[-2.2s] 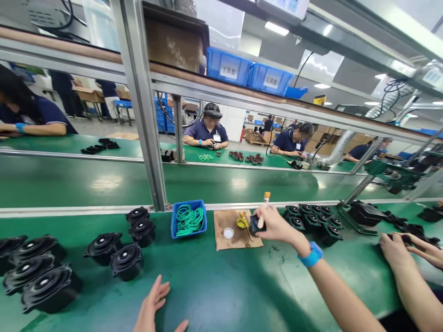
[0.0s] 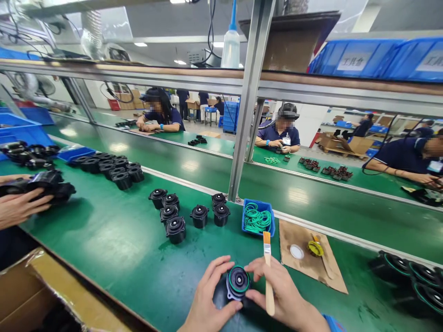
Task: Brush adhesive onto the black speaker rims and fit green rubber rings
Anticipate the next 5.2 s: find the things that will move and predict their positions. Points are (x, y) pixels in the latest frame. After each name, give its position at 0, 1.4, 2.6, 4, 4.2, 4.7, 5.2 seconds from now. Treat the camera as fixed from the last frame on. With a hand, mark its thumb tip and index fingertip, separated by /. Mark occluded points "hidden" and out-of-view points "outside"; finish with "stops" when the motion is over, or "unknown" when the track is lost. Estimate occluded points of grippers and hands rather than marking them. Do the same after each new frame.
wooden-handled brush: (268, 272) (280, 276) (267, 264) (266, 287) (267, 278) (261, 288) (270, 303)
black round speaker: (237, 282) (236, 287) (235, 288) (237, 293) (237, 294) (237, 295) (235, 291)
green rubber ring: (238, 279) (237, 285) (237, 286) (240, 298) (240, 298) (240, 296) (237, 290)
left hand: (240, 302)/(235, 267) (239, 304)/(231, 275) (240, 305)/(232, 277) (225, 298)/(237, 289) (228, 295)/(236, 288) (236, 296)/(237, 280) (233, 307)/(233, 277)
right hand: (248, 292)/(255, 285) (275, 264)/(269, 281) (257, 258)/(257, 288) (253, 282)/(251, 299) (259, 270)/(257, 290) (249, 282)/(247, 300) (263, 300)/(263, 320)

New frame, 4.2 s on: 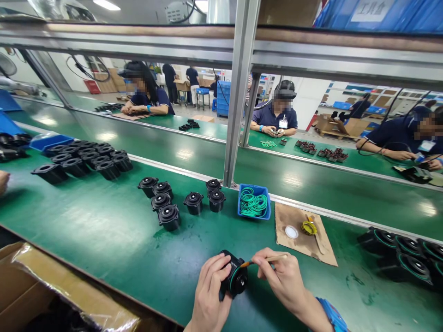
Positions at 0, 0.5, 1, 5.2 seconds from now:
wooden-handled brush: (263, 260) (257, 271) (266, 285) (270, 186)
left hand: (224, 277)/(232, 271) (233, 277)/(233, 263) (230, 287)/(230, 260) unknown
right hand: (255, 254)/(253, 271) (244, 267)/(243, 283) (259, 284)/(259, 300) (254, 190)/(252, 189)

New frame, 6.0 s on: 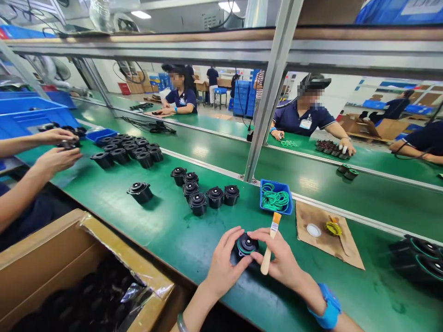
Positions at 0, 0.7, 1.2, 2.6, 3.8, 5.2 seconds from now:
wooden-handled brush: (271, 243) (273, 235) (283, 247) (290, 233) (287, 235) hidden
black round speaker: (246, 245) (250, 242) (253, 239) (253, 246) (254, 246) (255, 254)
green rubber ring: (246, 244) (250, 240) (254, 237) (254, 245) (256, 244) (256, 252)
left hand: (249, 255)/(244, 231) (252, 253)/(248, 234) (249, 249)/(248, 250) (261, 258)/(247, 237) (265, 258)/(248, 237) (268, 273)/(249, 242)
right hand: (254, 253)/(251, 238) (253, 253)/(254, 231) (259, 252)/(261, 241) (286, 221)/(284, 237) (275, 225)/(281, 238) unknown

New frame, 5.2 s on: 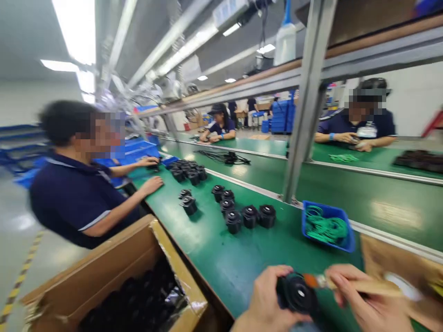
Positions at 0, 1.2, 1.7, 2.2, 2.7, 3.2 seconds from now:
wooden-handled brush: hidden (339, 286) (335, 285) (331, 283) (335, 304) (341, 288)
black round speaker: (298, 294) (294, 286) (294, 289) (294, 291) (298, 295) (300, 294)
green rubber ring: (299, 292) (297, 292) (297, 294) (297, 297) (301, 302) (304, 298)
left hand: (318, 330)/(289, 276) (295, 295)/(290, 280) unknown

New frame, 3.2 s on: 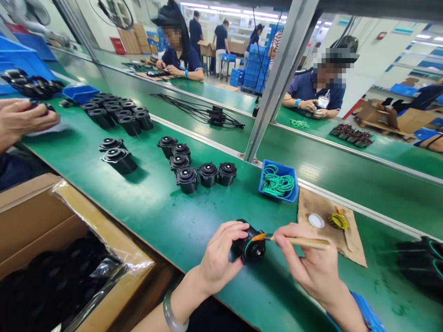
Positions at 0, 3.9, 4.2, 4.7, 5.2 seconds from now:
wooden-handled brush: (291, 240) hidden (266, 231) (409, 235) outside
black round speaker: (250, 244) (255, 242) (256, 247) (400, 242) (422, 244)
green rubber ring: (253, 247) (249, 238) (248, 240) hidden hidden
left hand: (246, 248)/(248, 238) (245, 256)/(239, 212) (244, 249)/(233, 208) unknown

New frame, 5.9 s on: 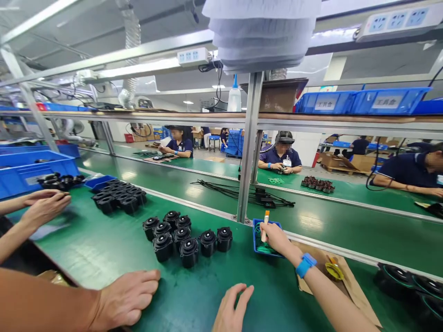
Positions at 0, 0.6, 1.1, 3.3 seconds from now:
wooden-handled brush: (265, 226) (282, 249) (275, 289) (359, 269)
black round speaker: (224, 239) (241, 274) (250, 309) hidden
green rubber ring: hidden (261, 266) (251, 304) hidden
left hand: (249, 326)/(250, 285) (242, 284)/(239, 250) (254, 330)/(247, 290) unknown
right hand: (256, 232)/(261, 233) (265, 251)/(277, 261) (258, 321)/(265, 301) (357, 259)/(348, 270)

